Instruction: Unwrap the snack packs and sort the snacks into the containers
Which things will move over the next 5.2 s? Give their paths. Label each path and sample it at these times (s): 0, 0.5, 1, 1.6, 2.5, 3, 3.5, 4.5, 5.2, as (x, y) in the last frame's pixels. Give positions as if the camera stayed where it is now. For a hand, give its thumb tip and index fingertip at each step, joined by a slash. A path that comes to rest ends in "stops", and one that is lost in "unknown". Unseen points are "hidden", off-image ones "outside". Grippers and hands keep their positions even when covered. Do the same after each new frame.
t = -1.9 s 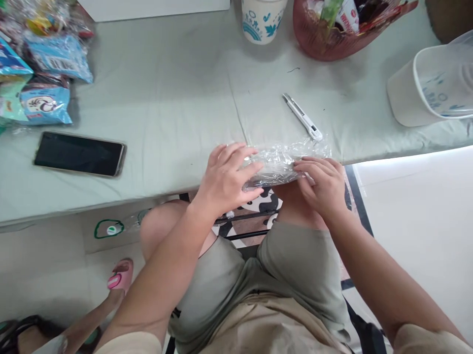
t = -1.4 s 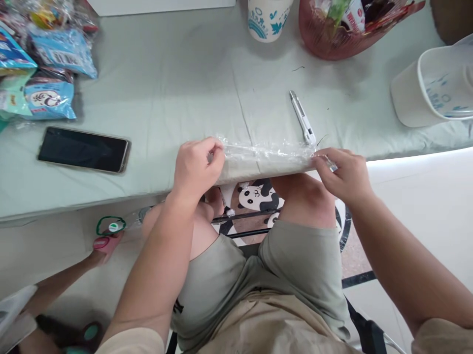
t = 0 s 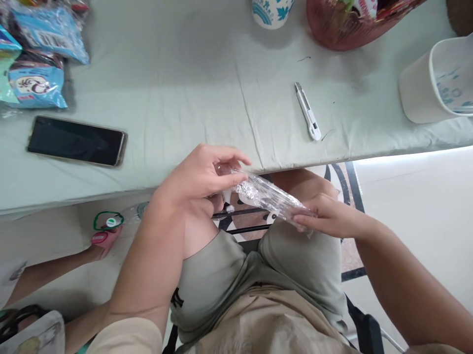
clear plastic wrapper: (270, 197) (299, 159) (270, 181) (268, 194) (277, 171) (275, 162) (273, 162) (285, 134) (260, 108)
left hand: (242, 173)/(247, 164) (257, 167)/(260, 189) (264, 217)/(262, 223) (272, 161)/(253, 196) (289, 181)/(286, 184) (294, 174)/(282, 157) (288, 169)/(286, 151) (287, 127)/(289, 120) (260, 91)/(260, 96)
right hand: (291, 218)/(299, 231) (369, 142)/(319, 105) (284, 158)/(271, 144) (278, 212)/(277, 225) (282, 184)/(287, 195) (283, 187)/(290, 197) (280, 163)/(287, 187) (301, 116)/(290, 144) (268, 88)/(264, 96)

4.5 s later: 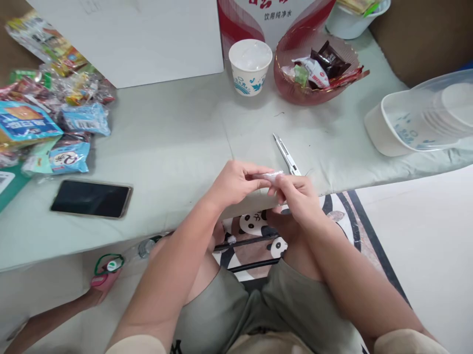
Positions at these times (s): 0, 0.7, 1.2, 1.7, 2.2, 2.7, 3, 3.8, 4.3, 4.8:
clear plastic wrapper: (272, 177) (248, 157) (256, 45) (256, 47) stops
small blue snack packet: (86, 118) (86, 118) (86, 118) (86, 118) (86, 118) (101, 116) (170, 132) (242, 153) (237, 153) (240, 156)
clear plastic wrapper: (87, 118) (87, 118) (87, 118) (87, 118) (87, 118) (98, 116) (168, 129) (239, 149) (237, 150) (240, 156)
left hand: (269, 178)/(272, 169) (243, 152)/(245, 152) (227, 140)/(233, 145) (208, 131)/(214, 135) (86, 140)/(73, 134) (77, 146)/(63, 143) (127, 122)/(126, 120) (220, 134)/(228, 122) (234, 147)/(237, 142) (234, 159)/(244, 146)
right hand: (279, 169)/(275, 189) (249, 149)/(248, 153) (258, 28)/(256, 33) unknown

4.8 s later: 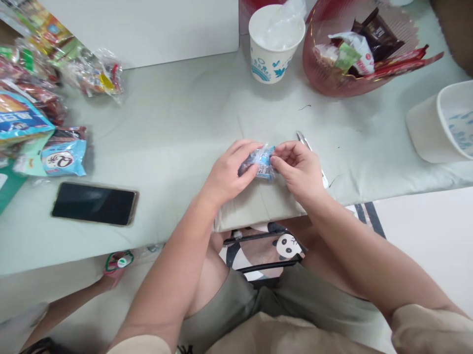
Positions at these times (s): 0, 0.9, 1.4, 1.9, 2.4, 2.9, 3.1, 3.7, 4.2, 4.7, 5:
small blue snack packet: (260, 162) (261, 160) (249, 148) (253, 148) (262, 143) (252, 142) (244, 135) (246, 142) (262, 158) (243, 145) (264, 153)
clear plastic wrapper: (260, 162) (261, 160) (251, 149) (254, 149) (264, 145) (254, 142) (246, 137) (248, 144) (264, 162) (251, 163) (267, 177)
white utility knife: (312, 157) (312, 157) (312, 157) (308, 150) (291, 155) (282, 163) (273, 171) (293, 154) (309, 157) stops
left hand: (253, 165)/(265, 150) (273, 159)/(260, 147) (263, 156)/(253, 144) (261, 153)/(254, 139) (271, 157)/(267, 146) (262, 148)/(256, 140) (246, 138)/(242, 126) (238, 133)/(237, 135) (265, 151)/(258, 149) (233, 124)/(224, 132) (264, 164)/(253, 138)
right hand: (270, 159)/(276, 153) (258, 177)/(261, 147) (283, 164)/(285, 141) (303, 157)/(311, 155) (284, 159)/(278, 164) (275, 167)/(271, 172) (266, 178)/(261, 179) (295, 159)/(289, 158) (276, 168)/(278, 154) (267, 183)/(265, 189) (278, 166)/(285, 152)

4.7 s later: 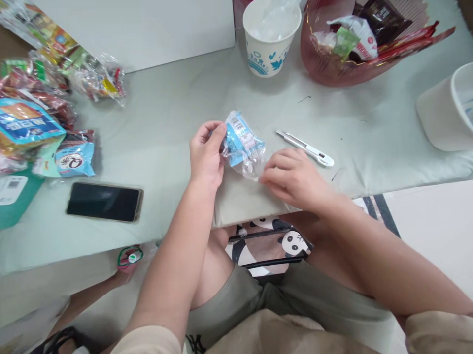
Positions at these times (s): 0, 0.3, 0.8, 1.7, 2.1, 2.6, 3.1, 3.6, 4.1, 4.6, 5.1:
small blue snack packet: (240, 140) (261, 147) (275, 157) (272, 157) (271, 149) (381, 78) outside stops
clear plastic wrapper: (248, 157) (264, 170) (266, 178) (231, 153) (208, 144) (247, 151) (244, 156) (238, 169) (244, 156) (251, 148) (251, 142)
left hand: (229, 119)/(221, 127) (261, 158)/(250, 133) (251, 146)/(248, 153) (202, 84)/(216, 135) (109, 95)/(172, 127) (201, 86)/(203, 125) (223, 96)/(216, 125) (225, 114)/(219, 137) (201, 109)/(202, 127) (202, 105)/(206, 124) (224, 125)/(217, 127)
right hand: (266, 177)/(264, 184) (276, 159)/(282, 145) (272, 161)/(288, 123) (285, 138)/(257, 147) (266, 151)/(268, 143) (364, 91)/(384, 53) (339, 30)/(328, 18) (274, 162)/(273, 141) (288, 140)/(296, 128) (300, 130)/(305, 135) (285, 144)/(295, 143)

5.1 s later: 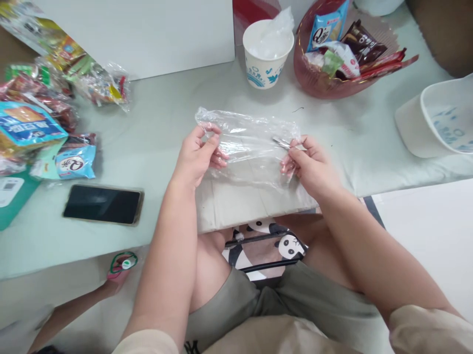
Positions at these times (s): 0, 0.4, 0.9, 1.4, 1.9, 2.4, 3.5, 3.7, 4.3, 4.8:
clear plastic wrapper: (250, 148) (258, 148) (254, 149) (252, 141) (247, 141) (257, 142) (242, 164) (271, 154) (267, 167) (268, 163)
left hand: (225, 131)/(219, 133) (212, 129)/(213, 142) (220, 151)/(219, 135) (223, 133)/(211, 118) (221, 134)/(203, 106) (226, 137)/(229, 138) (225, 134)/(220, 132) (249, 160)/(243, 157) (260, 148)/(265, 164) (268, 158)/(275, 162)
right hand: (281, 149)/(290, 149) (303, 137)/(305, 147) (284, 153)/(295, 135) (284, 137)/(295, 139) (275, 147)/(278, 149) (284, 142)/(284, 142) (260, 199)/(253, 201) (292, 153)/(265, 147) (270, 188)/(250, 189) (266, 178)/(267, 187)

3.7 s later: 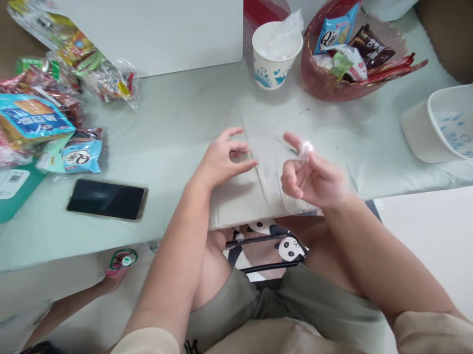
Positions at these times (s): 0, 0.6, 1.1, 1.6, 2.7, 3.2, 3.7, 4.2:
clear plastic wrapper: (277, 153) (273, 166) (274, 163) (277, 162) hidden hidden hidden hidden
yellow and red snack in clear wrap: (114, 84) (114, 84) (114, 84) (114, 84) (114, 84) (114, 84) (89, 99) (43, 93)
left hand: (254, 159)/(248, 156) (268, 147)/(271, 164) (276, 157)/(282, 161) (283, 161)/(286, 159) (274, 204)/(264, 219) (71, 158)/(80, 154) (53, 149)/(80, 166) (120, 142)/(118, 150)
right hand: (300, 152)/(272, 146) (276, 187)/(256, 188) (271, 177)/(272, 187) (268, 164)/(268, 176) (264, 162)/(264, 165) (134, 152)/(143, 152) (118, 113)/(99, 105) (200, 152)/(195, 143)

